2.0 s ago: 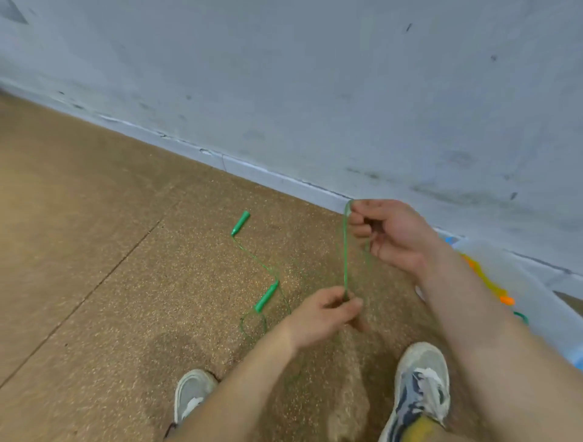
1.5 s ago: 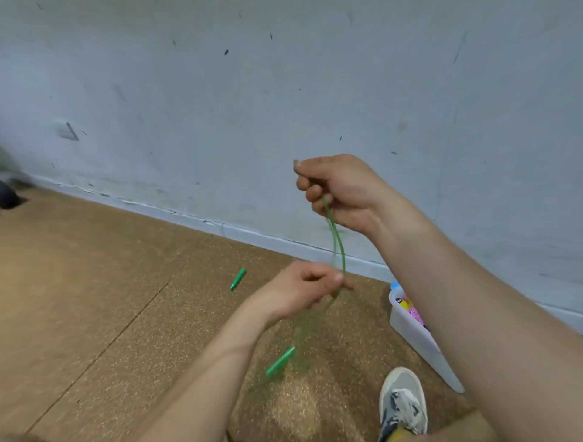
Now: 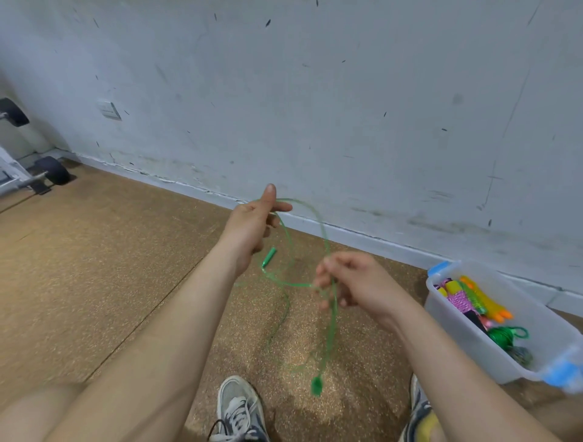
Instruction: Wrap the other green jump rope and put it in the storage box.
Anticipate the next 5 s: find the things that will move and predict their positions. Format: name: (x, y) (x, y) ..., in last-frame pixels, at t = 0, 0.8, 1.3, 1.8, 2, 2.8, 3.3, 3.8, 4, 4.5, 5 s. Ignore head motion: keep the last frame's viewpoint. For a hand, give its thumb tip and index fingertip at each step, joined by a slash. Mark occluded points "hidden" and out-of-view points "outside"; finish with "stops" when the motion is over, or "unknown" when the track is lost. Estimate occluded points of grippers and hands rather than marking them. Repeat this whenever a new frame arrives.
green jump rope: (305, 285) (319, 315) (266, 302) (282, 288) (267, 287) (290, 308) (283, 318) (278, 328) (281, 318) (304, 303) (291, 311)
left hand: (271, 183)/(291, 207) (324, 285)/(321, 297) (268, 297)/(272, 311) (241, 214)/(259, 221) (232, 215)/(240, 222) (266, 243)/(279, 257) (291, 274)/(298, 293) (266, 247)/(272, 265) (275, 241)/(286, 259) (273, 265)/(284, 275) (260, 224)/(266, 229)
right hand: (324, 261)/(317, 275) (315, 257)/(299, 279) (391, 212)/(378, 222) (298, 338)/(298, 341) (315, 344)/(315, 366) (291, 290)/(282, 295) (289, 260)/(277, 265) (320, 270)/(304, 283) (274, 332)/(273, 323) (323, 284)/(316, 300) (278, 333)/(272, 334)

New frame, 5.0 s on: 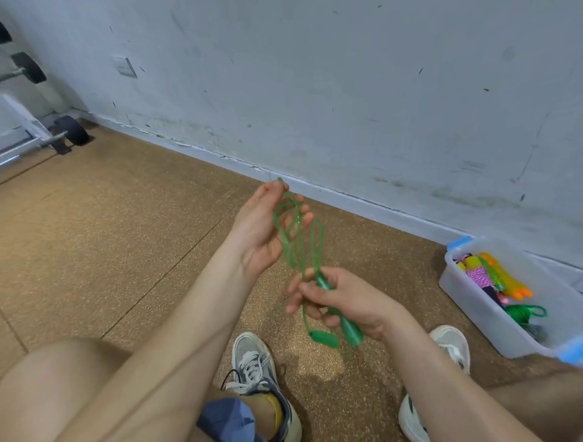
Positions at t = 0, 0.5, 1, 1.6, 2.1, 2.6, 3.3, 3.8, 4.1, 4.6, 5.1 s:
green jump rope: (312, 269) (347, 292) (348, 279) (337, 277) (259, 251) (306, 207) (327, 143) (337, 130) (362, 108) (362, 171) (353, 176)
left hand: (284, 181)/(290, 186) (320, 285)/(330, 283) (334, 277)/(334, 273) (329, 247)/(332, 258) (270, 220)/(275, 225) (301, 167)/(309, 166) (323, 99)/(319, 119) (316, 79)/(334, 107) (338, 111)/(347, 121) (347, 178)/(352, 177) (357, 174)/(358, 161)
right hand: (298, 289)/(292, 291) (338, 235)/(341, 244) (346, 231)/(349, 239) (334, 230)/(319, 235) (396, 212)/(396, 231) (297, 227)/(296, 237) (317, 147)/(327, 163) (330, 132)/(334, 150) (347, 112)/(351, 121) (355, 179)/(360, 184) (346, 195)/(355, 193)

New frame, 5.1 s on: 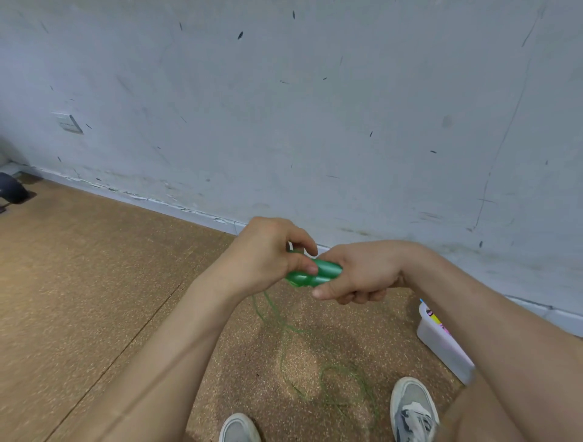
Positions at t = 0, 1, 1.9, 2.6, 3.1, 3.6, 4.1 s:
green jump rope: (314, 272) (309, 211) (320, 261) (315, 281) (332, 214) (332, 266) (321, 261)
left hand: (318, 270)/(318, 253) (306, 228)/(316, 231) (317, 258)/(309, 259) (310, 274)/(311, 265) (331, 262)/(317, 268) (329, 269)/(318, 263) (320, 251)/(316, 253)
right hand: (308, 295)/(318, 289) (311, 223)/(311, 241) (321, 279)/(344, 269) (309, 299)/(337, 292) (318, 218)/(339, 241) (314, 226)/(324, 262) (315, 239)/(323, 250)

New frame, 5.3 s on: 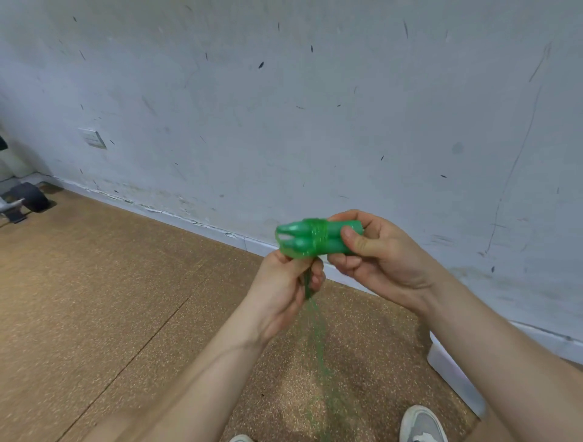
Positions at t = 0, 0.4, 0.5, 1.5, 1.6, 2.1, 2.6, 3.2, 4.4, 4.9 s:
green jump rope: (319, 237) (330, 239) (337, 246) (318, 286) (316, 275) (330, 241) (323, 266) (317, 281) (311, 279) (307, 290)
left hand: (316, 245)/(327, 244) (323, 275)/(316, 266) (322, 277)/(319, 268) (320, 269)/(318, 268) (318, 266)/(324, 257) (316, 300)/(314, 290) (318, 260)/(310, 265) (304, 261)/(312, 260) (313, 257)/(303, 262) (307, 260)/(308, 263)
right hand: (336, 235)/(330, 229) (337, 233)/(340, 226) (336, 239)/(339, 234) (329, 270)/(316, 265) (330, 264)/(315, 255) (342, 235)/(341, 229) (326, 248)/(316, 238) (329, 256)/(310, 247) (318, 256)/(306, 246) (315, 262)/(300, 251)

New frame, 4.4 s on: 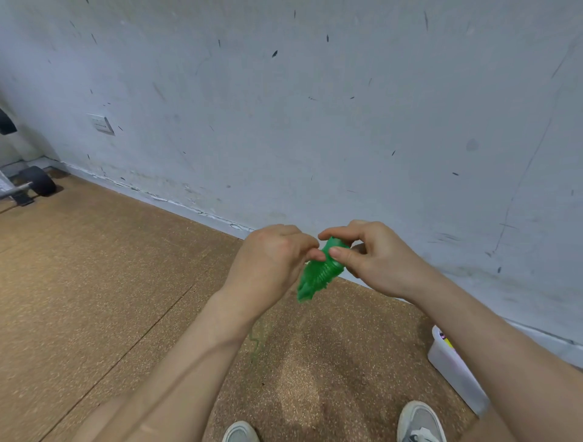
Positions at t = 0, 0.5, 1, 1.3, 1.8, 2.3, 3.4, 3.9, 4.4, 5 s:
green jump rope: (321, 270) (317, 279) (313, 241) (324, 228) (339, 255) (324, 271) (325, 282) (321, 222) (340, 249) (312, 279)
left hand: (324, 247)/(313, 252) (318, 250)/(319, 253) (321, 245)/(327, 235) (331, 246)/(341, 265) (336, 269)/(335, 259) (337, 250)/(326, 255) (333, 247)/(329, 258) (332, 250)/(345, 254) (338, 269)/(320, 275) (321, 256)/(314, 249)
right hand: (328, 247)/(316, 236) (326, 252)/(311, 240) (337, 236)/(326, 223) (343, 224)/(341, 217) (333, 249)/(334, 243) (337, 241)/(330, 236) (339, 256)/(324, 245) (344, 223)/(339, 215) (336, 242)/(345, 236) (323, 252)/(315, 244)

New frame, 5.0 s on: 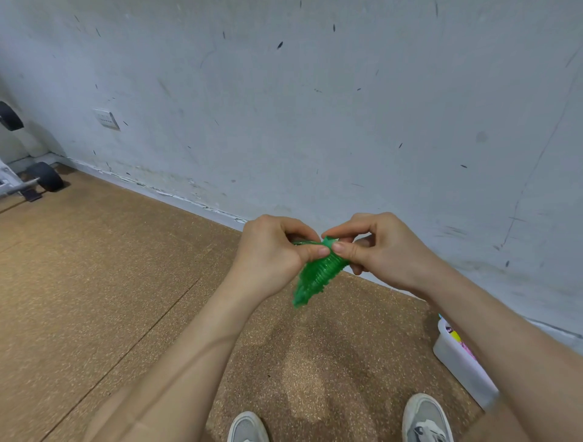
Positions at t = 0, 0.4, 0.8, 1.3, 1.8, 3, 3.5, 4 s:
green jump rope: (320, 271) (313, 269) (335, 229) (328, 259) (320, 262) (324, 259) (340, 227) (335, 258)
left hand: (328, 248)/(321, 241) (313, 234)/(313, 231) (341, 256)/(335, 263) (318, 243)/(317, 242) (315, 250)/(320, 253) (321, 247)/(317, 259) (323, 247)/(316, 257) (332, 263)/(328, 255)
right hand: (331, 244)/(323, 236) (337, 246)/(322, 235) (357, 218)/(358, 214) (346, 237)/(335, 227) (322, 266)/(316, 217) (324, 277)/(310, 232) (328, 233)/(335, 224) (323, 264)/(336, 250)

